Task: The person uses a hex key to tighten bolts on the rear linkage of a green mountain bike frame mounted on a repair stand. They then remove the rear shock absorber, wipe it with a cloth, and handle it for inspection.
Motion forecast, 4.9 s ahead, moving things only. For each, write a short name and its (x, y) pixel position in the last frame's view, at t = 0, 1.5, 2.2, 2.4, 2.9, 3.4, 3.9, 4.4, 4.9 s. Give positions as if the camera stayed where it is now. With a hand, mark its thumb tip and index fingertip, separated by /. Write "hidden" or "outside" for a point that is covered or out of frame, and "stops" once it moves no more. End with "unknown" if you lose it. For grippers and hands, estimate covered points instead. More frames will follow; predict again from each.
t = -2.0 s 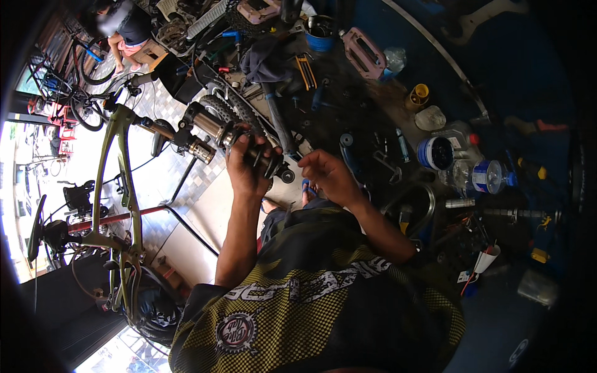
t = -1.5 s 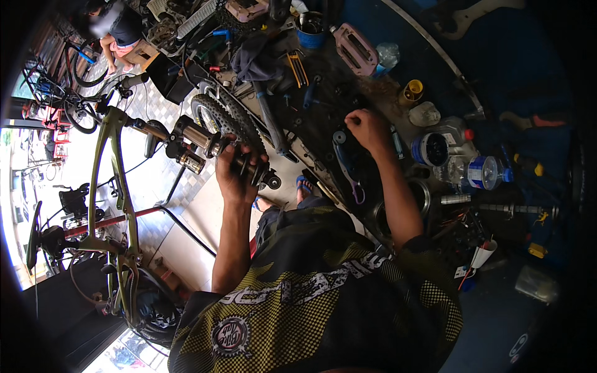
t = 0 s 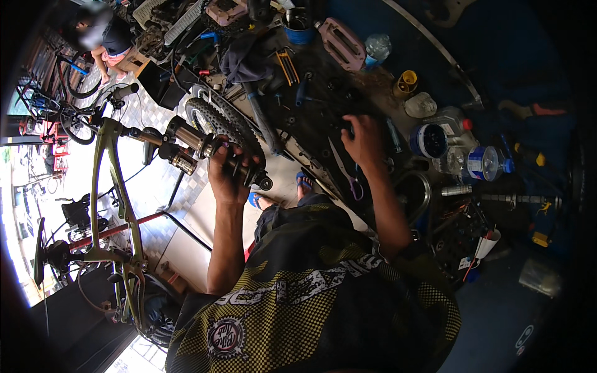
rear coil shock absorber: (211, 151) (213, 148) (215, 153) (228, 153) (229, 151) (208, 149) (204, 148) (219, 141) (225, 144)
left hand: (219, 148)/(226, 136) (233, 150)/(233, 134) (239, 161)/(238, 140) (250, 165)/(248, 145) (252, 162)/(249, 139) (226, 151)/(226, 131) (219, 150)/(219, 130) (240, 148)/(239, 129) (251, 151)/(249, 133)
right hand: (348, 131)/(348, 118) (271, 186)/(264, 178) (270, 200)/(269, 196) (270, 206)/(270, 197) (273, 203)/(271, 196) (270, 184)/(261, 173) (273, 185)/(266, 178) (299, 158)/(293, 134) (284, 140)/(278, 120)

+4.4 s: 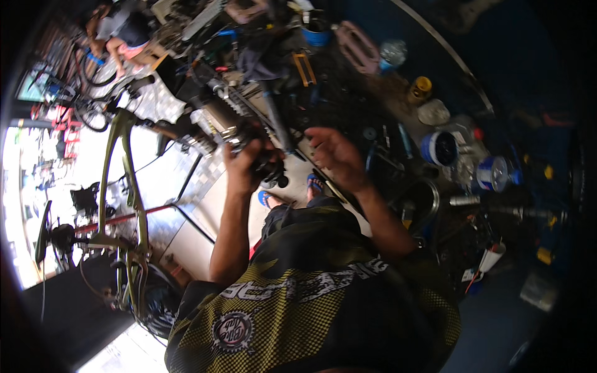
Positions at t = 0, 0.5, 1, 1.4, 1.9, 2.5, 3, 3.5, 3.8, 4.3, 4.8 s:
rear coil shock absorber: (235, 134) (240, 138) (217, 164) (216, 169) (228, 172) (211, 190) (204, 193) (225, 176) (255, 162) (288, 156) (296, 155)
long metal mounting bolt: (386, 135) (386, 135) (386, 135) (386, 135) (392, 131) hidden hidden (288, 153) (306, 149) (337, 152) (360, 147)
left hand: (255, 143)/(255, 124) (266, 146)/(264, 129) (236, 170)/(234, 155) (233, 172)/(233, 160) (245, 178)/(242, 169) (227, 192)/(222, 182) (222, 198)/(219, 188) (241, 188)/(249, 176) (271, 188)/(288, 163) (298, 185)/(325, 157) (305, 185)/(332, 159)
right hand: (313, 156)/(308, 133) (299, 137)/(294, 118) (394, 125)/(397, 118) (391, 143)/(397, 141) (396, 122)/(391, 113) (312, 142)/(312, 146) (297, 141)/(296, 160) (294, 144)/(286, 137) (313, 145)/(311, 136) (347, 149)/(342, 144) (367, 158)/(363, 150)

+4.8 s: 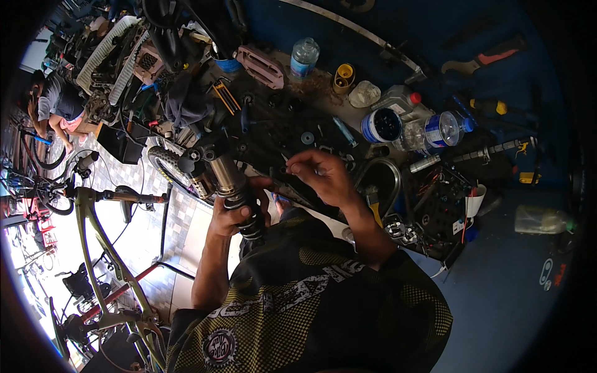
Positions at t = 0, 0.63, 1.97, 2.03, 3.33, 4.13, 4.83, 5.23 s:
rear coil shock absorber: (231, 188) (218, 188) (207, 198) (207, 198) (214, 192) (215, 195) (204, 207) (186, 253)
long metal mounting bolt: (286, 159) hidden (250, 195) (250, 195) (248, 192) (250, 194) (235, 201) (206, 237)
left hand: (246, 211)/(266, 179) (235, 210)/(249, 175) (228, 221)/(242, 173) (228, 222)/(243, 175) (237, 219)/(247, 174) (240, 221)/(249, 177) (229, 228)/(232, 188) (210, 261)/(203, 226)
right hand: (296, 166)/(291, 161) (361, 143)/(387, 133) (262, 212)/(258, 141) (264, 214)/(259, 143) (271, 228)/(262, 193) (302, 155)/(265, 183) (262, 161)/(254, 159) (218, 117)/(216, 109)

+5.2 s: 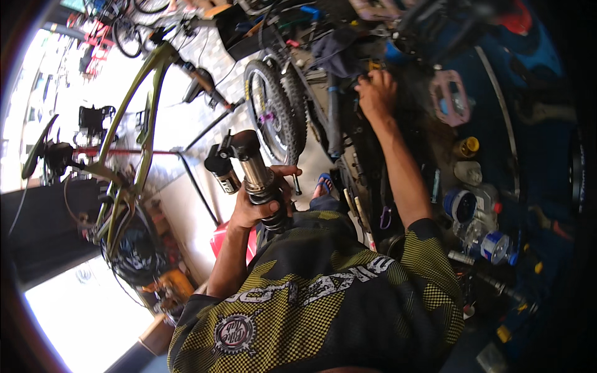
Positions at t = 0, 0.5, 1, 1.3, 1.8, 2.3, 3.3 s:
rear coil shock absorber: (257, 181) (191, 182) (197, 169) (221, 176) (226, 171) (222, 169) (191, 203)
long metal mounting bolt: (297, 184) (221, 179) (214, 175) (236, 179) (242, 173) (235, 169) (202, 201)
small metal washer: hidden hidden hidden hidden (301, 199) (270, 172) (206, 202)
left hand: (280, 206)/(290, 168) (204, 197)/(220, 168) (202, 182)/(218, 170) (224, 183)/(236, 177) (231, 175)/(242, 173) (226, 173)/(235, 165) (198, 213)/(198, 194)
right hand: (357, 86)/(360, 80) (368, 84)/(377, 84) (258, 190)/(263, 188) (288, 199)/(292, 196) (299, 198)/(305, 199) (269, 170)/(270, 170) (204, 203)/(208, 202)

